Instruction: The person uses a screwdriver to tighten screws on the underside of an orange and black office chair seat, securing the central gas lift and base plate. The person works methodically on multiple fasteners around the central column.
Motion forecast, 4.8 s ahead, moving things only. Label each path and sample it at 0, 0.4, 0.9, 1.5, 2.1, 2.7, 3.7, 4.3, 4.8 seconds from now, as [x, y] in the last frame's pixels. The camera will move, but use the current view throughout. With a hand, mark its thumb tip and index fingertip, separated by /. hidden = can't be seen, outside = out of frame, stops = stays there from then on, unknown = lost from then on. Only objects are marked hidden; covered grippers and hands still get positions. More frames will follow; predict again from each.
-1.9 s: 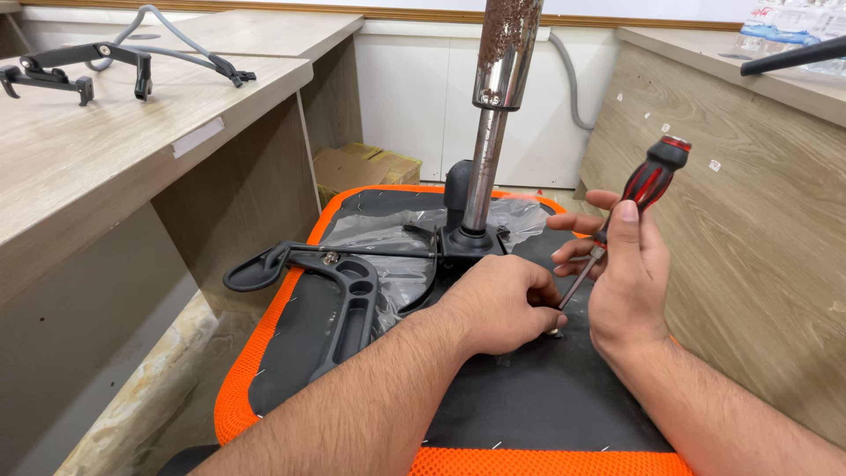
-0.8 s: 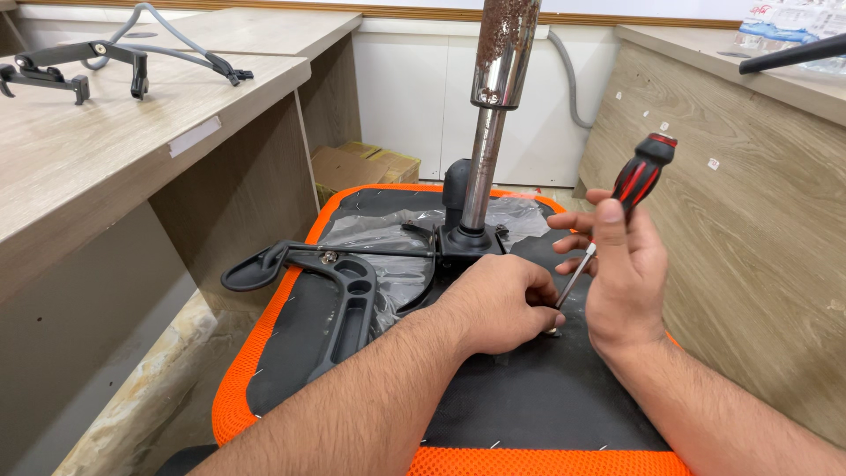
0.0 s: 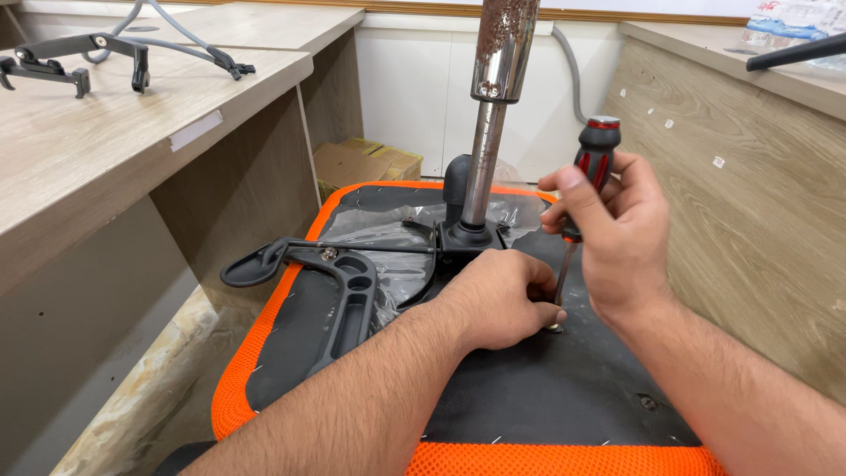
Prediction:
red and black screwdriver: [590, 182] [577, 211] [575, 211] [579, 209] [583, 212] [589, 209] [591, 217] stops
right hand: [570, 167]/[579, 160] [570, 137]/[562, 135] [582, 120]/[582, 123] [621, 113]/[585, 128] [586, 117]/[602, 121] [636, 110]/[594, 118] [606, 123]/[616, 130] [633, 114]/[607, 131] [662, 120]/[591, 121]

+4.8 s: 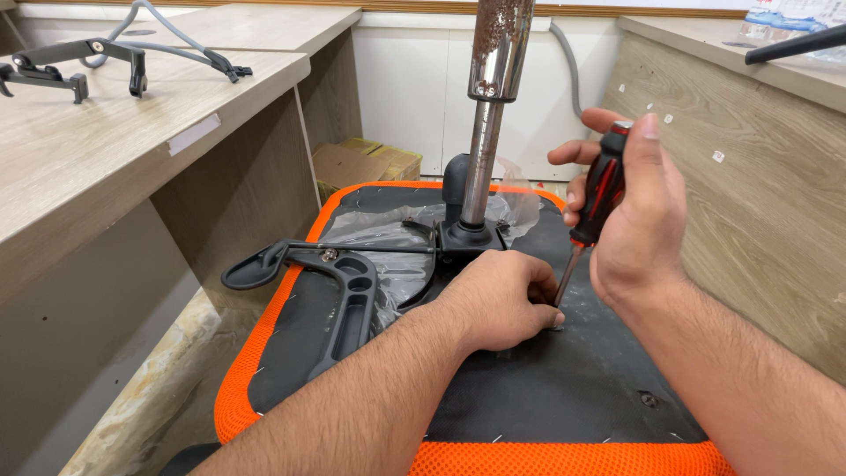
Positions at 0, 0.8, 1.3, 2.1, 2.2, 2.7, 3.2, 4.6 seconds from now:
red and black screwdriver: [594, 214] [575, 188] [602, 192] [589, 190] [593, 197] [603, 197] [588, 194] [589, 196]
left hand: [557, 324]/[549, 304] [556, 325]/[547, 305] [556, 320]/[551, 305] [563, 310]/[556, 302] [565, 310]/[555, 300] [565, 304]/[549, 296] [564, 301]/[555, 292] [553, 318]/[548, 296]
right hand: [659, 117]/[589, 119] [564, 202]/[558, 202] [585, 199]/[586, 199] [582, 206]/[571, 195] [572, 205]/[583, 195] [579, 204]/[576, 207] [588, 205]/[569, 200] [564, 210]/[573, 208]

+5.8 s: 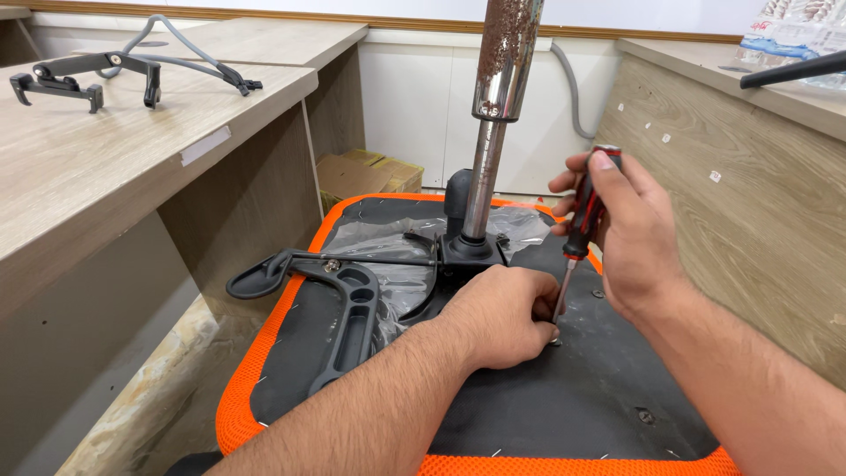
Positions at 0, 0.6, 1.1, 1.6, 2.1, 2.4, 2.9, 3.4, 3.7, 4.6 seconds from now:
red and black screwdriver: [582, 227] [571, 230] [576, 237] [581, 237] [589, 232] [580, 234] [576, 228] [566, 230] [566, 239] [577, 233]
left hand: [549, 336]/[554, 315] [541, 335]/[549, 317] [563, 347]/[547, 321] [552, 345]/[551, 314] stops
right hand: [599, 161]/[574, 168] [585, 149]/[575, 156] [587, 140]/[583, 152] [614, 134]/[602, 149] [645, 148]/[600, 139] [602, 142]/[595, 145] [610, 156]/[575, 152] [587, 160]/[559, 163] [573, 161]/[564, 161] [580, 142]/[574, 156]

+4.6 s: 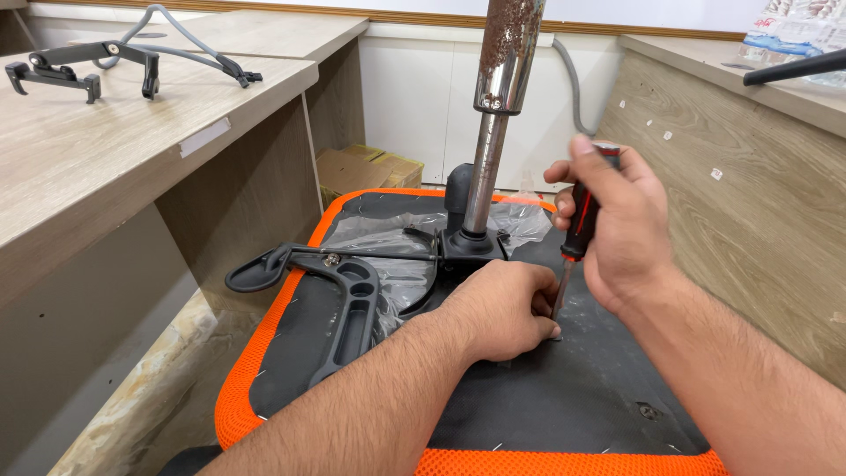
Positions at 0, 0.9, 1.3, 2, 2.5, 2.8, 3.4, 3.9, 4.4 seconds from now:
red and black screwdriver: [580, 229] [571, 228] [571, 244] [578, 237] [570, 227] [571, 239] [572, 241] [574, 233] [574, 243]
right hand: [585, 137]/[578, 151] [571, 144]/[564, 161] [563, 135]/[580, 171] [563, 121]/[575, 164] [558, 131]/[564, 167] [559, 131]/[574, 162] [555, 136]/[583, 168] [554, 141]/[578, 180] [557, 141]/[585, 166]

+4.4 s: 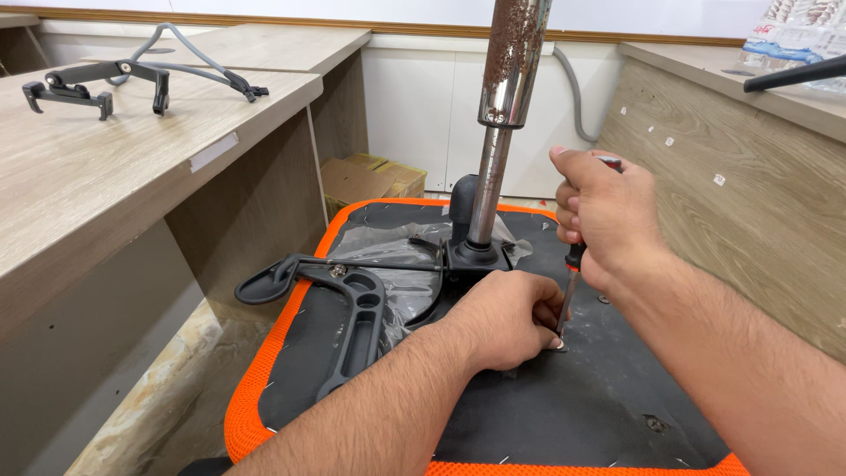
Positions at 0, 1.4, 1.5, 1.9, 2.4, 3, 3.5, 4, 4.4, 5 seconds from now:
red and black screwdriver: [576, 253] [580, 249] [581, 252] [585, 250] [579, 251] [584, 243] [595, 235] [583, 234] stops
right hand: [558, 153]/[586, 178] [551, 150]/[586, 180] [554, 152]/[591, 185] [578, 140]/[594, 175] [544, 163]/[588, 183] [562, 165]/[572, 185] [635, 138]/[601, 167] [639, 138]/[593, 172] [632, 138]/[603, 164] [612, 143]/[612, 166]

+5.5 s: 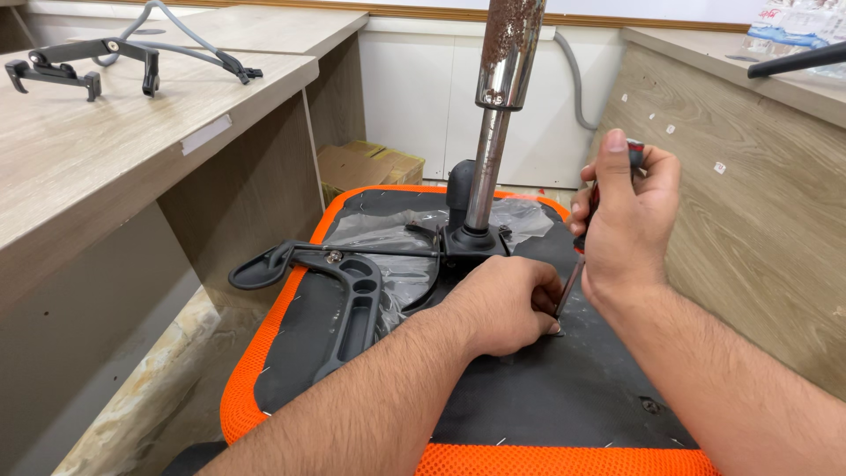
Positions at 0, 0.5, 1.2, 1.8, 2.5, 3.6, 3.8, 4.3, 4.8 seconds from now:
red and black screwdriver: [586, 230] [581, 220] [580, 217] [582, 219] [584, 221] [574, 221] [568, 229] [576, 223] [581, 223]
left hand: [552, 333]/[555, 306] [553, 335]/[554, 307] [554, 334]/[555, 305] [552, 336]/[554, 309] [552, 335]/[554, 302] [553, 334]/[551, 306] [556, 333]/[547, 309] [565, 310]/[554, 302] [564, 312]/[558, 307]
right hand: [621, 133]/[619, 156] [624, 136]/[600, 159] [629, 129]/[588, 150] [639, 133]/[582, 159] [626, 131]/[605, 152] [615, 138]/[575, 149] [565, 148]/[594, 145] [605, 138]/[583, 150] [605, 196]/[562, 196]

